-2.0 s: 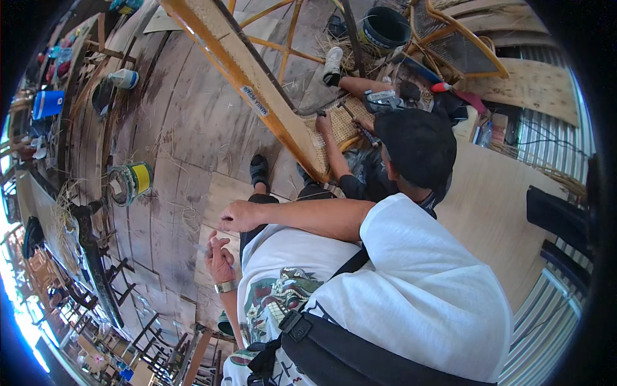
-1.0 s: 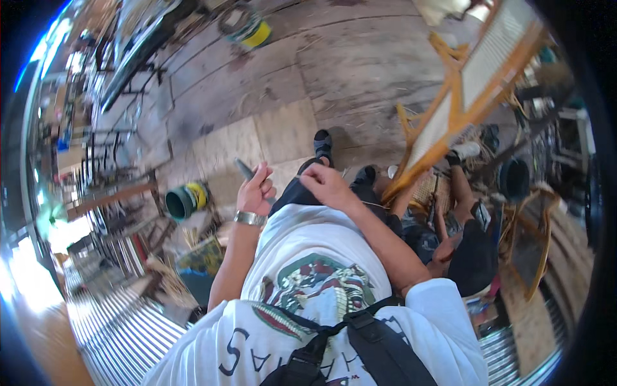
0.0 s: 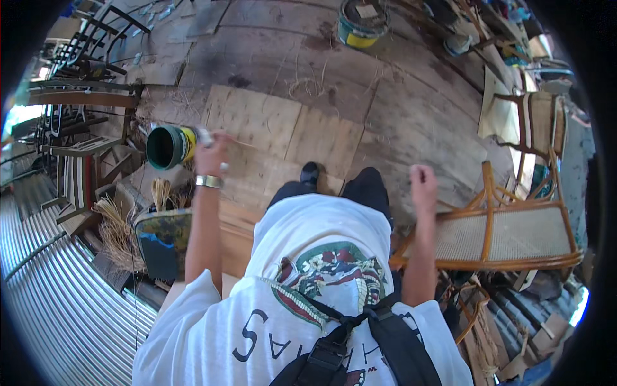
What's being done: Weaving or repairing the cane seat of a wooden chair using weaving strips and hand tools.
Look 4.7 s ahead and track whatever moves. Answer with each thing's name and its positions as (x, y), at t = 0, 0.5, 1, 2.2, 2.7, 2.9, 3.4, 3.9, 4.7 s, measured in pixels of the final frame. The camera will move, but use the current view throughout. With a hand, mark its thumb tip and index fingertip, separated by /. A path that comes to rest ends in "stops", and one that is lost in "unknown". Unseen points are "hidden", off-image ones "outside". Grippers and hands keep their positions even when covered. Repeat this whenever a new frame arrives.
small metal knife: (208, 142) (275, 73) (273, 18) outside outside outside outside outside hidden
thin cane strip: (246, 146) (306, 87) (295, 24) outside outside outside outside outside outside
left hand: (224, 135)/(223, 134) (290, 68)/(297, 74) (292, 20)/(293, 26) outside outside outside outside outside outside
right hand: (414, 168)/(414, 168) (308, 72)/(306, 76) (298, 25)/(300, 25) (401, 2)/(400, 3) outside outside outside outside outside

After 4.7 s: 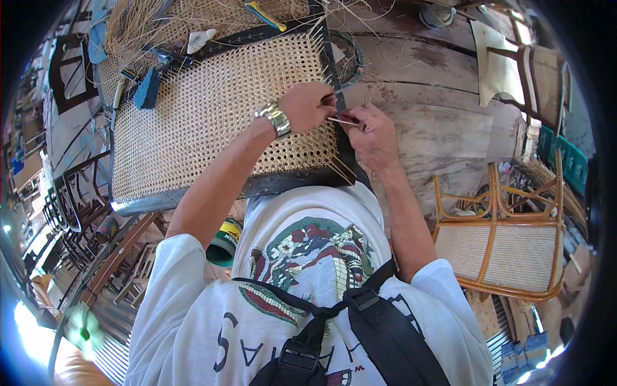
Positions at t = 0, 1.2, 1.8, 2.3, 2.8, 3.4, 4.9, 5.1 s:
small metal knife: hidden hidden (305, 104) (311, 80) (380, 130) (347, 124) (378, 122) (403, 119)
thin cane strip: (345, 122) (372, 118) (326, 104) (368, 100) (375, 114) hidden (389, 139) (386, 138)
left hand: (332, 113)/(328, 106) (328, 111)/(326, 108) (318, 108)/(318, 104) (324, 71)/(339, 79) (322, 106)/(321, 95) (321, 110)/(322, 102) (325, 112)/(325, 108) (324, 109)/(320, 106)
right hand: (348, 123)/(347, 116) (373, 127)/(372, 125) (333, 101)/(352, 85) (355, 98)/(353, 91) (366, 125)/(355, 139) (356, 130)/(356, 133) (387, 129)/(389, 129) (406, 126)/(407, 128)

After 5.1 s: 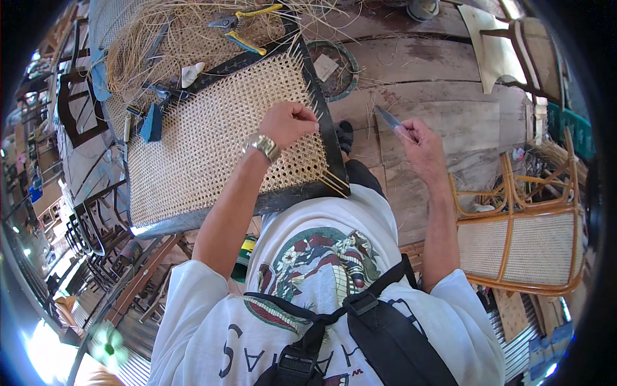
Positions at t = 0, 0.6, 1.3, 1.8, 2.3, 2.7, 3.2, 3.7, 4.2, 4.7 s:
small metal knife: (393, 123) (351, 106) (317, 136) (288, 132) (269, 147) (253, 139) (257, 129) (279, 128) hidden hidden
thin cane strip: (378, 144) (367, 140) (352, 136) (320, 145) (340, 143) (352, 141) (423, 112) (340, 126) (326, 120) (318, 118)
left hand: (314, 125)/(311, 122) (305, 113)/(314, 119) (347, 141)/(346, 139) (310, 133)/(314, 146) (268, 134)/(286, 140) (245, 129)/(270, 137) (255, 134)/(262, 140) (273, 131)/(276, 137) (293, 118)/(286, 120) (300, 121)/(288, 120)
right hand: (397, 129)/(400, 130) (362, 122)/(358, 123) (353, 126)/(361, 105) (329, 150)/(331, 145) (340, 134)/(335, 136) (350, 130)/(344, 133) (420, 111)/(416, 110) (342, 128)/(344, 124) (331, 118)/(334, 118) (325, 116)/(327, 116)

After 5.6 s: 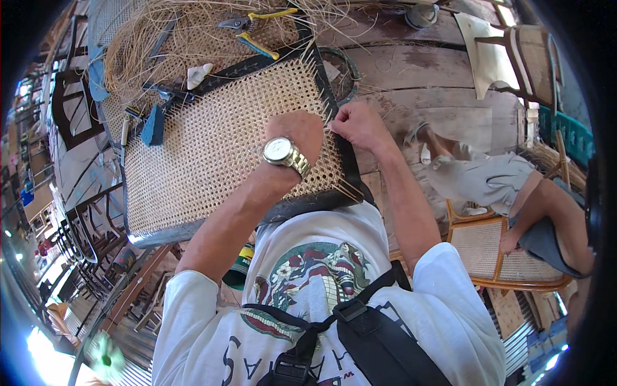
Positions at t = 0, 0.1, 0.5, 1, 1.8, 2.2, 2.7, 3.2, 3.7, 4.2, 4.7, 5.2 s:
small metal knife: hidden hidden hidden hidden (284, 114) (281, 131) (278, 152) (314, 124) (291, 105) (267, 86) (241, 69) (290, 103)
thin cane strip: (330, 126) (330, 127) (328, 125) (330, 124) (330, 97) (373, 92) (346, 91) (326, 125) (325, 123) (323, 123) (342, 129) (344, 139)
left hand: (310, 130)/(305, 134) (309, 130)/(305, 134) (313, 124)/(302, 118) (319, 123)/(302, 125) (286, 115)/(274, 121) (282, 170)/(278, 175) (278, 152)/(278, 151) (304, 120)/(294, 119) (304, 126)/(299, 126) (317, 123)/(290, 129) (249, 86)/(229, 85) (298, 115)/(278, 114)
right hand: (335, 126)/(341, 126) (336, 127)/(342, 127) (333, 127)/(337, 126) (335, 127)/(336, 126) (338, 100)/(336, 101) (374, 100)/(368, 101) (357, 93)/(351, 91) (333, 122)/(339, 123) (329, 121)/(332, 119) (325, 123)/(328, 121) (349, 114)/(359, 117) (356, 142)/(360, 152)

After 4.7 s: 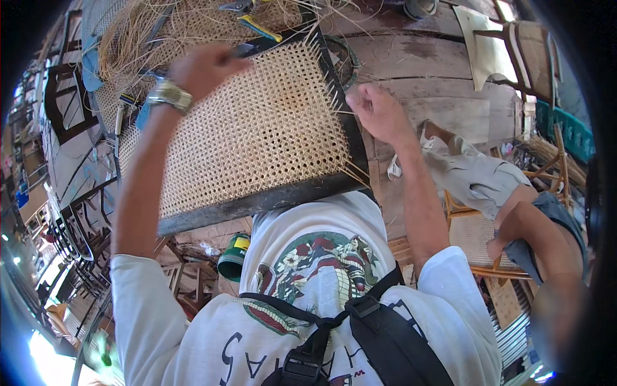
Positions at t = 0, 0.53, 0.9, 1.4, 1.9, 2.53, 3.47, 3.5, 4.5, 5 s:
small metal knife: (240, 51) (291, 87) (246, 64) (194, 63) (179, 68) hidden hidden hidden hidden hidden
thin cane strip: (344, 112) (346, 122) (343, 116) (362, 126) (357, 132) (371, 137) hidden hidden hidden hidden
left hand: (249, 68)/(227, 69) (299, 99)/(278, 98) (251, 78)/(231, 82) (208, 70)/(198, 74) (204, 69)/(203, 60) (381, 123)/(378, 114) (350, 80)/(334, 63) (347, 78)/(330, 62) (352, 62)/(345, 52) (346, 57)/(337, 46)
right hand: (352, 97)/(362, 101) (359, 125)/(363, 136) (354, 117)/(362, 126) (381, 135)/(390, 148) (394, 166)/(395, 169) (370, 176)/(373, 176) (346, 207)/(352, 207) (355, 208)/(364, 207) outside outside/(365, 364)

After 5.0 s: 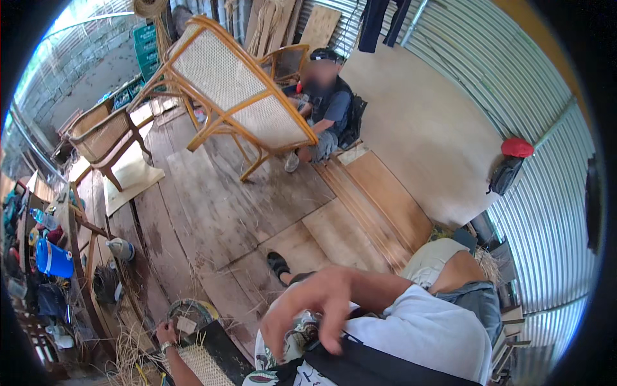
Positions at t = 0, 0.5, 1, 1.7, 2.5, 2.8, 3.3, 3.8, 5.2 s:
right hand: (338, 340)/(285, 349) (409, 338)/(371, 346) (381, 348)/(351, 353) (367, 350)/(334, 349) (387, 324)/(350, 337) (381, 325)/(340, 339) (383, 333)/(336, 348) (378, 327)/(333, 345) (325, 346)/(295, 365)

